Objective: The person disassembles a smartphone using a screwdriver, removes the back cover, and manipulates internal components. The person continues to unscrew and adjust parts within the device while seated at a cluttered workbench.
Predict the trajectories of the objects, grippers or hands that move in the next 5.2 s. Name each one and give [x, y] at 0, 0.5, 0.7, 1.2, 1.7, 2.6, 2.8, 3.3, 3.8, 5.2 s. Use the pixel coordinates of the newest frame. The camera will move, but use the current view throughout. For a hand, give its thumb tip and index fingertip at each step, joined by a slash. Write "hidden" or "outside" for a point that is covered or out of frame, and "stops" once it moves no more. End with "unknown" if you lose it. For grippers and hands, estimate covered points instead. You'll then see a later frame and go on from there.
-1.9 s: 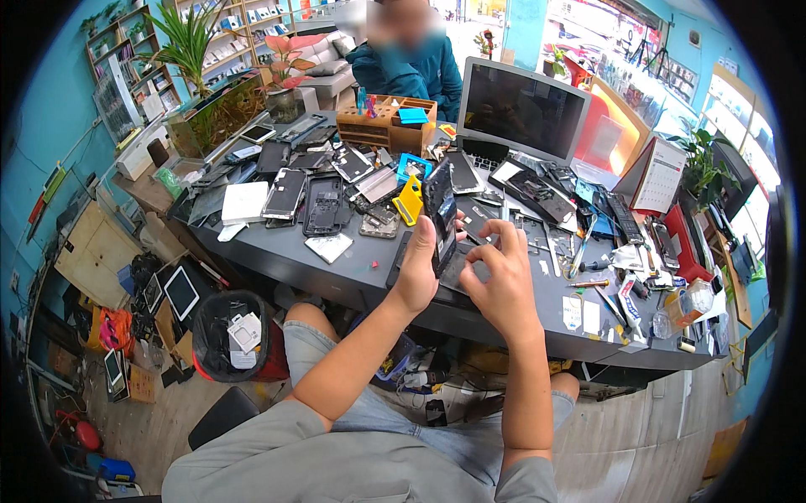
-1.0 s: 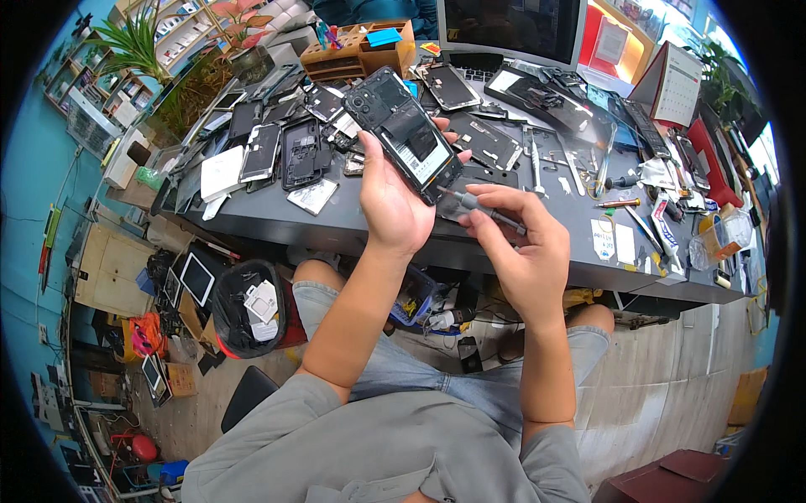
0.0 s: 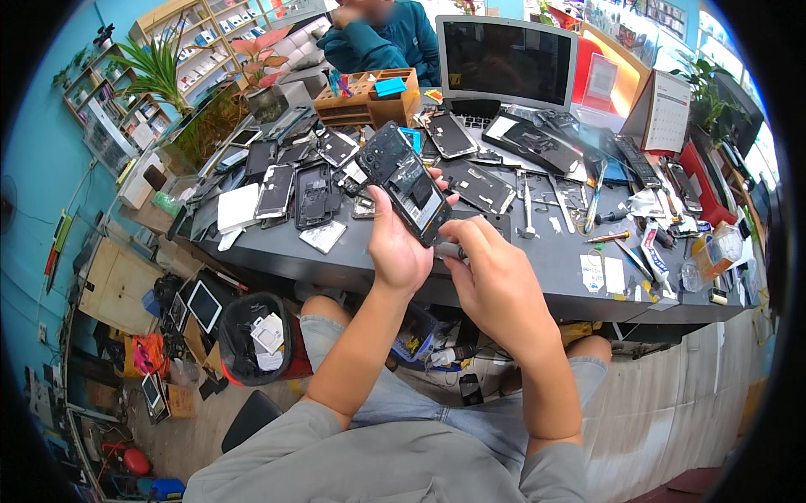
black smartphone with exposed battery: [404, 184] [418, 171] [414, 175] [415, 172] [418, 171] [411, 175] [410, 172] [404, 174] [415, 186] [437, 214]
gray precision screwdriver: [458, 253] [479, 242] [479, 243] [485, 238] [487, 246] [489, 248] [489, 246] [506, 241] [520, 229] [527, 234]
left hand: [360, 186]/[417, 160] [380, 179]/[431, 152] [377, 189]/[425, 154] [380, 183]/[425, 151] [379, 180]/[427, 149] [375, 184]/[420, 150] [372, 184]/[419, 150] [366, 184]/[405, 150] [385, 167]/[436, 166] [424, 186]/[455, 199]
right hand: [441, 255]/[451, 231] [459, 243]/[471, 220] [463, 250]/[473, 220] [466, 244]/[477, 216] [473, 252]/[478, 220] [478, 255]/[483, 236] [482, 253]/[485, 236] [495, 244]/[501, 231] [502, 230]/[509, 218] [512, 231]/[522, 221]

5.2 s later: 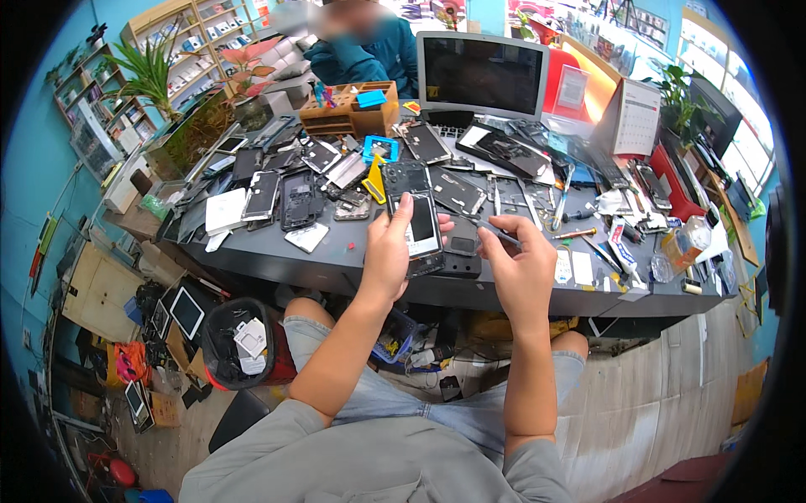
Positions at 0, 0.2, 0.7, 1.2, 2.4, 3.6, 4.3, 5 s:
black smartphone with exposed battery: [414, 218] [417, 218] [415, 202] [401, 200] [401, 197] [400, 198] [401, 205] [409, 217]
gray precision screwdriver: [497, 234] [501, 233] [486, 235] [452, 255] [436, 257] [439, 254] [490, 237] [486, 236]
left hand: [403, 192]/[431, 204] [403, 191]/[433, 202] [386, 177]/[436, 194] [341, 189]/[420, 182] [340, 194]/[420, 189] [341, 195]/[419, 190] [344, 188]/[421, 187] [367, 192]/[429, 205]
right hand: [484, 232]/[492, 222] [487, 234]/[496, 222] [471, 241]/[483, 225] [437, 258]/[444, 242] [424, 273]/[419, 233] [419, 263]/[434, 235] [472, 239]/[482, 217] [465, 230]/[476, 224]

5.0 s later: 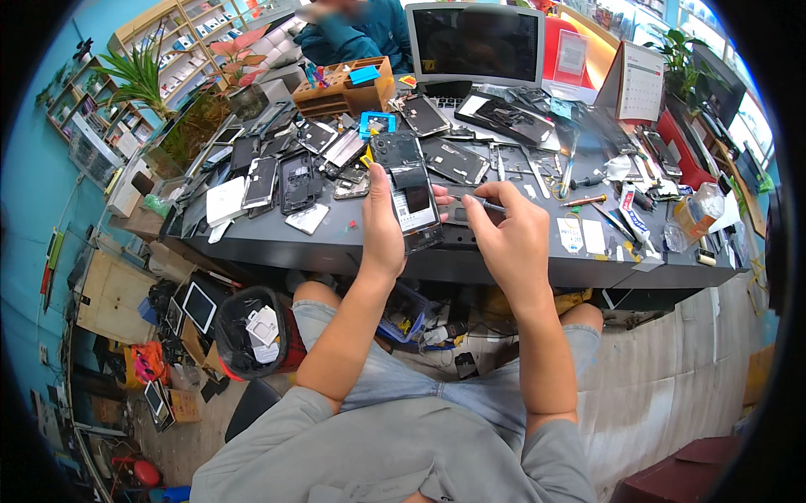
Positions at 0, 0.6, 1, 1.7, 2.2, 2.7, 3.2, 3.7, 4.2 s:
black smartphone with exposed battery: [408, 191] [405, 191] [422, 200] [394, 231] [392, 252] [386, 255] [391, 269] [401, 282] [400, 285]
gray precision screwdriver: [490, 206] [508, 214] [484, 228] [469, 265] [473, 271] [477, 276] [481, 281] [461, 264] [458, 269]
left hand: [363, 167]/[429, 177] [355, 163]/[423, 174] [358, 164]/[439, 176] [317, 199]/[413, 206] [326, 224]/[412, 225] [321, 235]/[403, 232] [332, 252]/[412, 242] [357, 263]/[424, 260] [359, 264]/[425, 262]
right hand: [467, 200]/[478, 194] [498, 222]/[503, 190] [480, 233]/[473, 203] [460, 282]/[448, 228] [464, 287]/[452, 247] [455, 293]/[440, 249] [479, 292]/[474, 263] [459, 274]/[461, 255] [456, 274]/[458, 259]

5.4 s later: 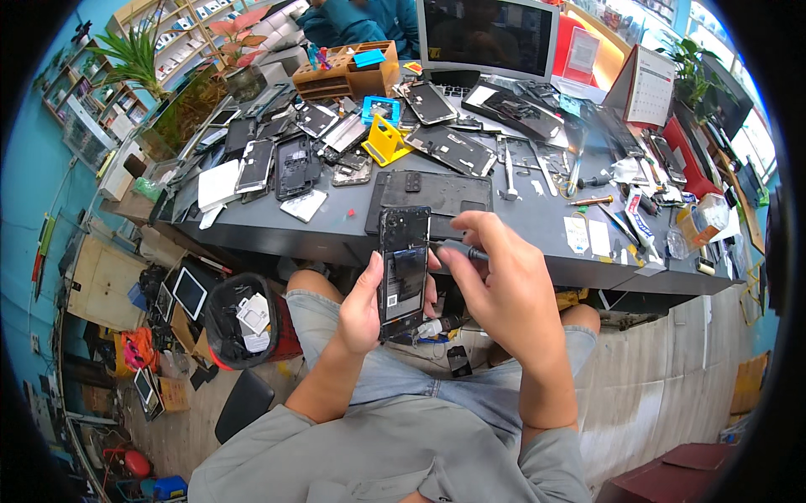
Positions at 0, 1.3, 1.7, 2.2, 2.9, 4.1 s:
black smartphone with exposed battery: [404, 273] [405, 215] [407, 210] [405, 208] [414, 209] [396, 206]
gray precision screwdriver: [469, 251] [472, 193] [474, 189] [475, 189] [453, 161] [447, 159]
left hand: [370, 249]/[433, 256] [377, 177]/[429, 183] [381, 174]/[433, 177] [374, 172]/[428, 176] [392, 181]/[435, 195] [371, 175]/[418, 184]
right hand: [446, 253]/[461, 230] [454, 192]/[467, 167] [462, 192]/[471, 165] [469, 190]/[468, 179] [437, 191]/[444, 186] [438, 191]/[445, 191]

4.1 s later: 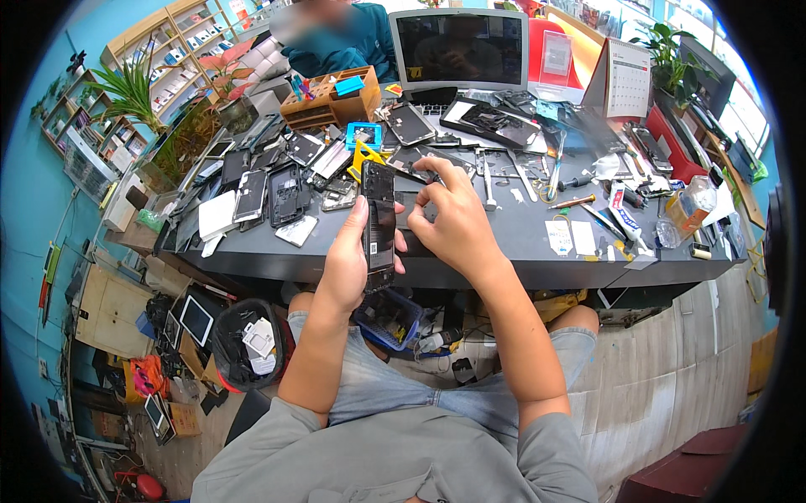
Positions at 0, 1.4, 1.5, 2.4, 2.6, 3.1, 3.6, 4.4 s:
black smartphone with exposed battery: [379, 226] [381, 242] [382, 245] [386, 252] [388, 253] [390, 262] [392, 264] [386, 270]
gray precision screwdriver: [424, 177] [443, 226] [442, 229] [440, 238] [441, 241] [442, 248] stops
left hand: [353, 199]/[399, 204] [344, 214]/[405, 194] [346, 219]/[406, 199] [393, 250]/[397, 199] [398, 254]/[391, 194] [405, 268]/[386, 197] [397, 275]/[385, 205] [377, 266]/[380, 205]
right hand: [419, 208]/[425, 208] [442, 240]/[443, 201] [441, 243]/[437, 201] [436, 257]/[426, 210] [437, 262]/[427, 215] [437, 267]/[427, 221] [436, 271]/[430, 218] [431, 272]/[431, 226]

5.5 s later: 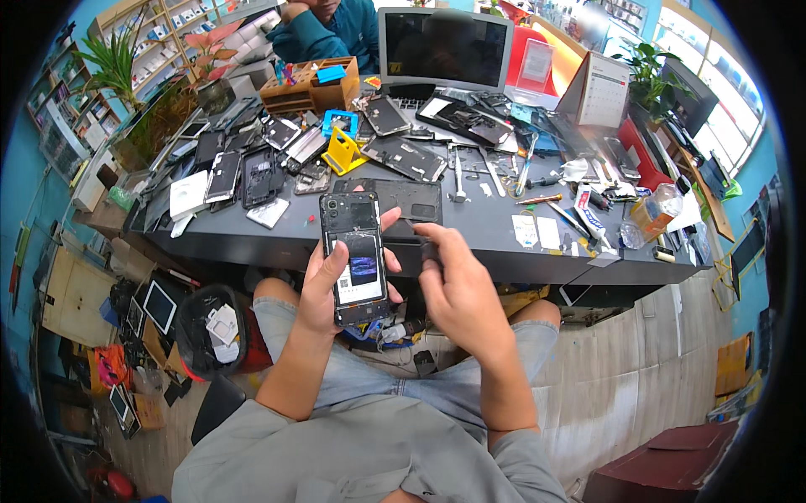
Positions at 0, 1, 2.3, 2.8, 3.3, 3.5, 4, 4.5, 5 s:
black smartphone with exposed battery: [354, 259] [360, 258] [352, 254] [365, 271] [373, 286] stops
gray precision screwdriver: [428, 249] [444, 240] [460, 242] [442, 250] [436, 263] [435, 268] [423, 269] [423, 269] [413, 271]
left hand: [333, 237]/[356, 192] [383, 263]/[360, 203] [368, 254]/[352, 200] [319, 236]/[370, 209] [330, 241]/[385, 218] [332, 244]/[386, 221] [333, 246]/[388, 220] [343, 246]/[388, 223] [341, 246]/[387, 224]
right hand: [428, 263]/[423, 228] [460, 254]/[446, 228] [464, 254]/[452, 223] [442, 261]/[437, 233] [423, 267]/[437, 249] [424, 269]/[434, 254] [415, 273]/[425, 257] [407, 270]/[417, 261] [402, 280]/[401, 247]

